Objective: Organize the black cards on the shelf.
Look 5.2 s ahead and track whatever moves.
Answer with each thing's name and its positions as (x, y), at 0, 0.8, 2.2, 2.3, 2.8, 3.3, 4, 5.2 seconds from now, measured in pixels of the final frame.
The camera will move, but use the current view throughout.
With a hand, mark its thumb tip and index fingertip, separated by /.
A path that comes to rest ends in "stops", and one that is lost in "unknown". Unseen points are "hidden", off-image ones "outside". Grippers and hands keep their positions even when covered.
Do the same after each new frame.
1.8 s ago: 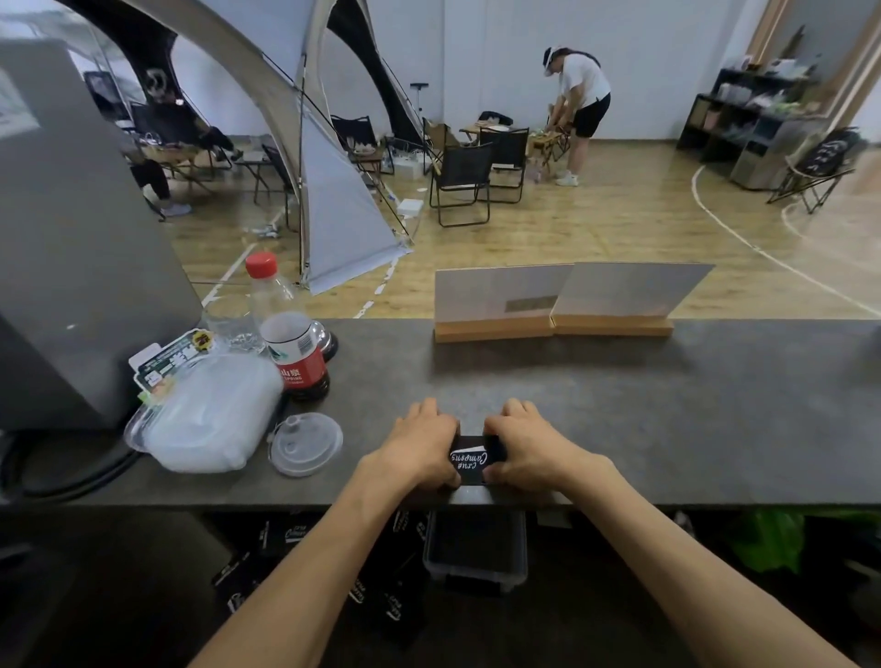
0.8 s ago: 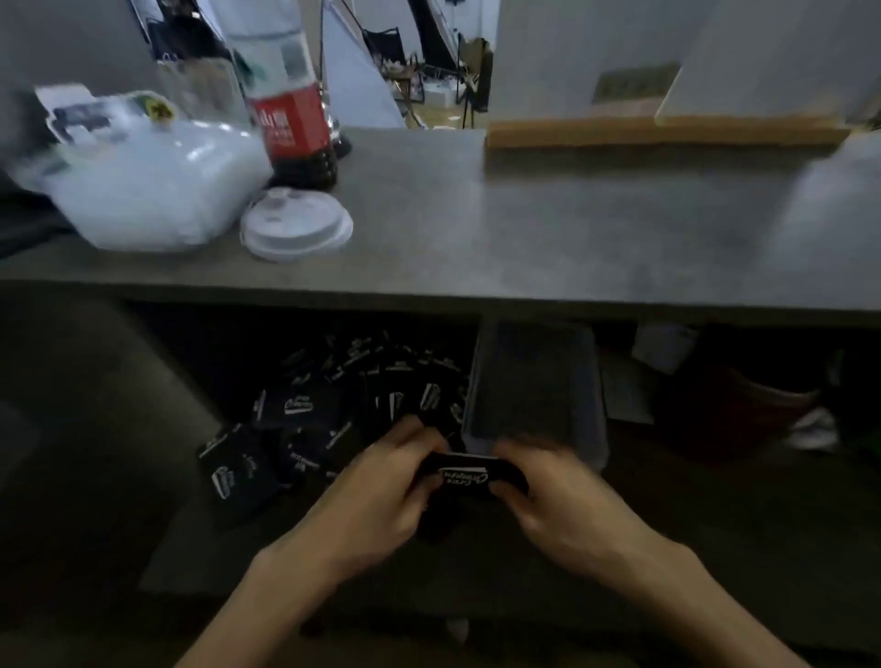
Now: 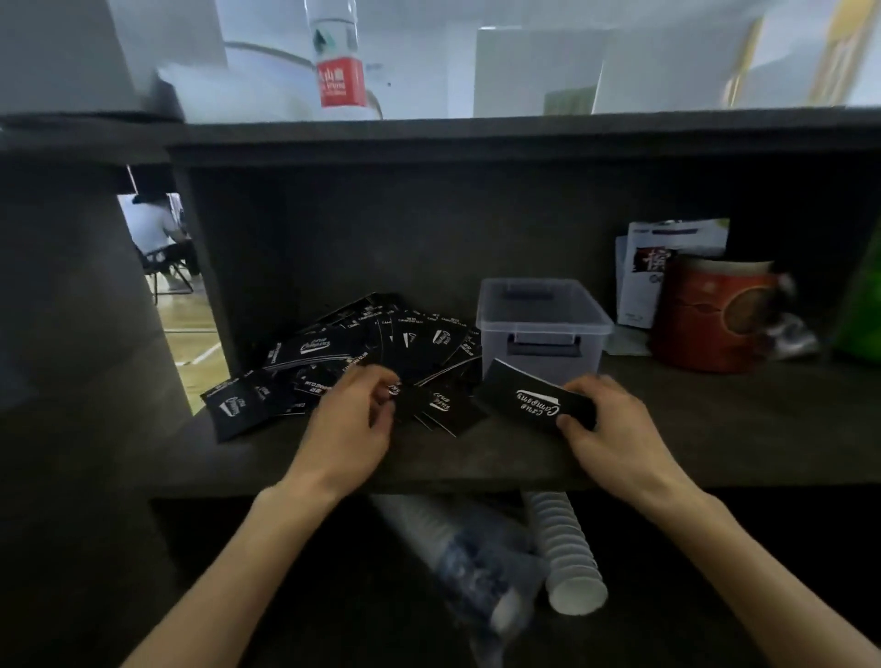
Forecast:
stack of black cards: (534, 401) (505, 390) (523, 398) (523, 397) (527, 407) (524, 401) (520, 401) (532, 398)
black card with white logo: (440, 344) (440, 344) (439, 332) (425, 321) (494, 405) hidden hidden hidden
black card with white logo: hidden hidden hidden hidden (438, 338) (434, 335) (480, 396) hidden
black card with white logo: hidden hidden hidden hidden hidden hidden (419, 337) (393, 323)
left hand: (390, 404)/(402, 380) (404, 435)/(411, 421) (437, 345)/(405, 332) (414, 329)/(400, 327) (460, 397)/(465, 365) (433, 322)/(418, 321) (444, 387)/(462, 372) (381, 325)/(380, 326)
right hand: (559, 418)/(551, 405) (522, 402)/(513, 380) (540, 403)/(532, 387) (541, 402)/(533, 384) (544, 390)/(530, 385) (537, 405)/(546, 391) (539, 409)/(545, 389) (542, 396)/(546, 379)

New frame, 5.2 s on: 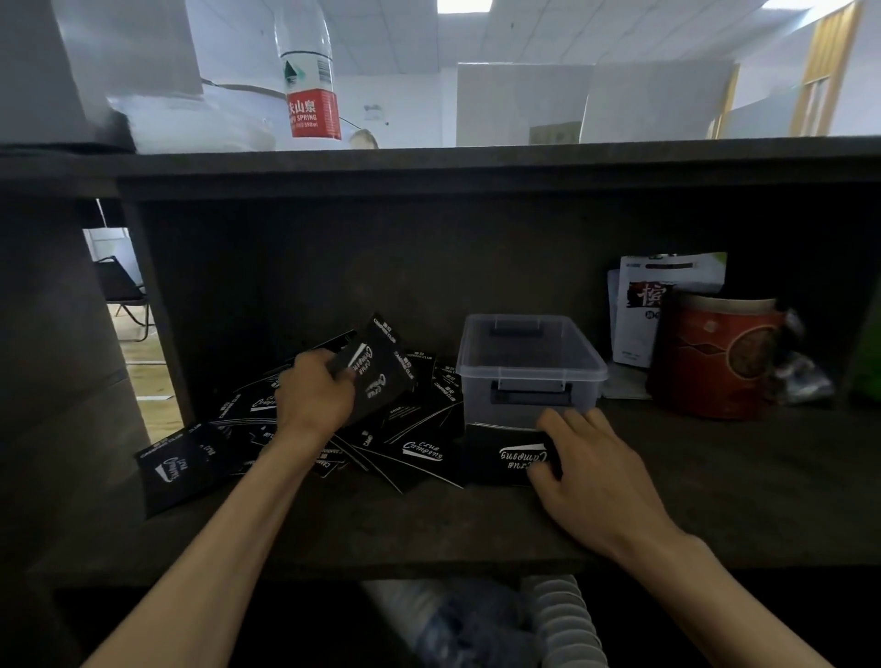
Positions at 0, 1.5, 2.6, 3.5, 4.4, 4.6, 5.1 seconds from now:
stack of black cards: (516, 456) (510, 460) (495, 459) stops
black card with white logo: hidden hidden (381, 393) (361, 376) hidden hidden hidden
black card with white logo: hidden hidden hidden (366, 410) (371, 406) (367, 372) (496, 456)
left hand: (349, 369)/(349, 370) (351, 384)/(345, 371) (387, 403)/(349, 407) (328, 373)/(338, 372) (363, 415)/(335, 403) (348, 378)/(346, 368) (477, 430)/(476, 393)
right hand: (528, 454)/(533, 434) (522, 453)/(520, 435) (497, 460)/(510, 439) (508, 455)/(514, 418) (511, 457)/(512, 435) stops

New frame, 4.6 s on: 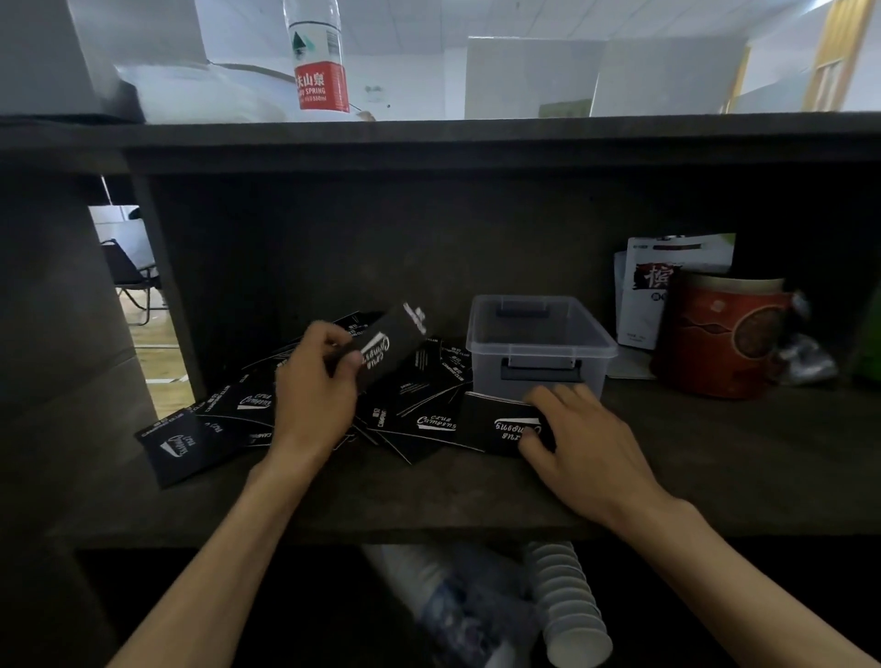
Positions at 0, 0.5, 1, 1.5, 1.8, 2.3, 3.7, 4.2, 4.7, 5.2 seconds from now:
stack of black cards: (512, 427) (509, 431) (524, 424) (531, 424) (530, 421) (539, 418) (517, 421) (522, 420) (512, 420) (521, 420)
clear plastic box: (540, 346) (540, 346) (567, 338) stops
black card with white logo: (377, 348) (503, 431) hidden hidden hidden hidden hidden hidden hidden hidden
black card with white logo: (436, 421) (436, 421) (436, 421) (436, 421) (436, 421) (442, 432) (421, 429) (398, 411) (497, 420) hidden
left hand: (359, 353)/(357, 342) (487, 404)/(485, 369) (526, 331)/(528, 317) (496, 378)/(520, 380) (505, 370)/(524, 372) (435, 435)/(441, 410) (427, 438)/(429, 410) (416, 383)/(412, 378) (478, 410)/(454, 402) (460, 403)/(454, 365)
right hand: (519, 427)/(520, 406) (516, 430)/(521, 408) (530, 425)/(537, 405) (540, 428)/(544, 406) (528, 422)/(541, 408) (539, 419)/(554, 407) (523, 414)/(531, 403) (534, 413)/(539, 398) (525, 410)/(532, 403) (533, 412)/(532, 400)

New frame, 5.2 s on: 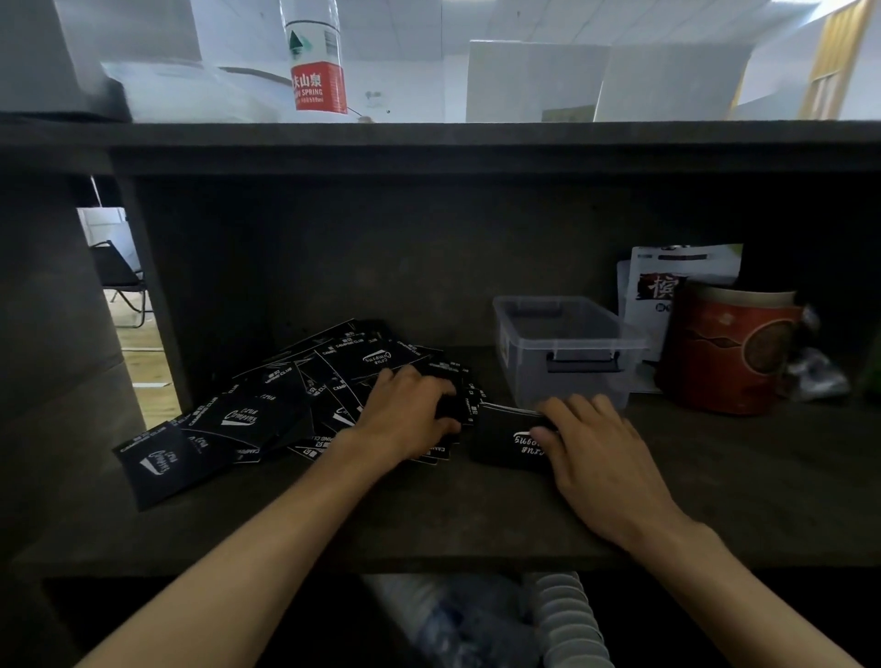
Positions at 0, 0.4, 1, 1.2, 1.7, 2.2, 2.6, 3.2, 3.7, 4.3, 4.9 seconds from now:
stack of black cards: (523, 438) (522, 437) (516, 436) (510, 435) (516, 433) (520, 433) (513, 438) (520, 434) (521, 434) (506, 436) (543, 432)
black card with white logo: (443, 401) (412, 358) (510, 436) hidden hidden hidden hidden hidden hidden hidden hidden
black card with white logo: hidden hidden hidden hidden (433, 416) (424, 385) (475, 432) hidden hidden hidden hidden
black card with white logo: hidden hidden hidden hidden hidden hidden hidden (434, 410) (438, 419) (486, 435) hidden
left hand: (460, 418)/(454, 378) (387, 343)/(402, 333) (481, 415)/(473, 413) (486, 419)/(477, 410) (415, 398)/(421, 388) (393, 381)/(406, 369) (457, 411)/(469, 375) (422, 431)/(422, 385) (425, 414)/(431, 405) (468, 406)/(475, 373) (429, 428)/(442, 408)
right hand: (536, 430)/(536, 417) (536, 430)/(537, 418) (529, 439)/(526, 409) (525, 432)/(524, 410) (528, 433)/(530, 410) (527, 433)/(531, 409) (527, 421)/(525, 415) (526, 432)/(526, 409) (529, 433)/(529, 408) (526, 421)/(524, 416) (562, 427)/(561, 408)

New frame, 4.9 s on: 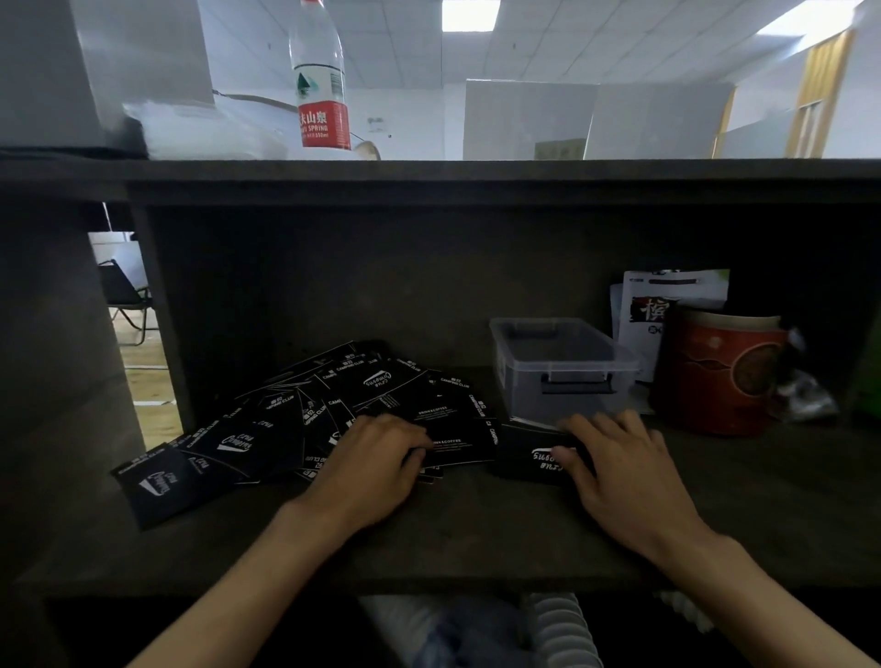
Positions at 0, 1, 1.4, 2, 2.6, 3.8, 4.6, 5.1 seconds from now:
stack of black cards: (538, 453) (555, 451) (559, 449) (561, 449) (566, 453) (552, 457) (546, 451) (555, 454)
black card with white logo: hidden hidden (484, 416) (454, 414) hidden hidden hidden hidden
black card with white logo: hidden hidden hidden hidden hidden (404, 392) (406, 391) (471, 417)
left hand: (427, 448)/(440, 429) (536, 453)/(559, 395) (504, 418)/(503, 383) (428, 403)/(447, 394) (548, 445)/(560, 375) (529, 436)/(538, 380) (408, 400)/(382, 381) (457, 417)/(463, 401)
right hand: (556, 448)/(556, 429) (580, 453)/(571, 424) (571, 449)/(571, 427) (571, 450)/(574, 426) (558, 459)/(565, 429) (560, 471)/(566, 428) (548, 450)/(555, 424) (546, 458)/(556, 425)

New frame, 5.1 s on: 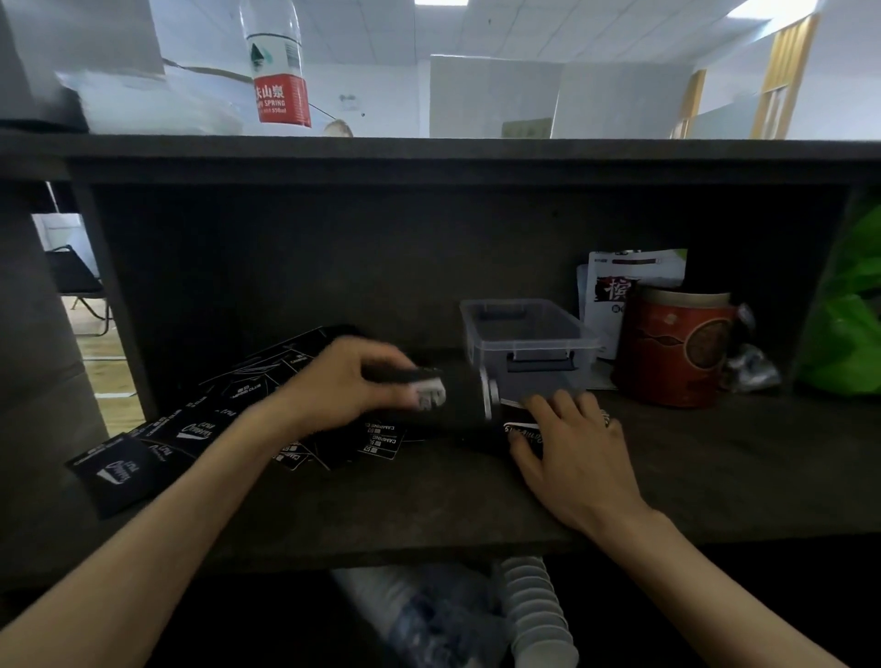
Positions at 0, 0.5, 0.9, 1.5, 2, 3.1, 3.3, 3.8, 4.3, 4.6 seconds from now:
stack of black cards: (518, 428) (511, 431) (511, 427) (511, 426) (512, 427) (506, 428) (506, 428) (513, 425) (470, 429) (472, 428)
black card with white logo: (432, 394) (504, 432) hidden hidden hidden hidden hidden hidden hidden hidden
black card with white logo: hidden hidden hidden (434, 400) (426, 352) hidden hidden hidden hidden hidden
black card with white logo: hidden hidden hidden hidden hidden (348, 357) (354, 356) (441, 411) hidden hidden
left hand: (421, 396)/(427, 380) (495, 425)/(487, 361) (468, 397)/(481, 364) (438, 421)/(405, 393) (396, 346)/(400, 325) (348, 352)/(303, 346) (339, 344)/(312, 336) (401, 393)/(398, 386) (439, 423)/(435, 420) (395, 414)/(374, 375)
right hand: (508, 433)/(519, 401) (510, 445)/(518, 402) (515, 438)/(525, 406) (512, 436)/(522, 398) (512, 437)/(522, 399) (514, 435)/(513, 398) (513, 435)/(514, 399) (523, 425)/(519, 395) (480, 432)/(479, 402) (485, 432)/(481, 407)

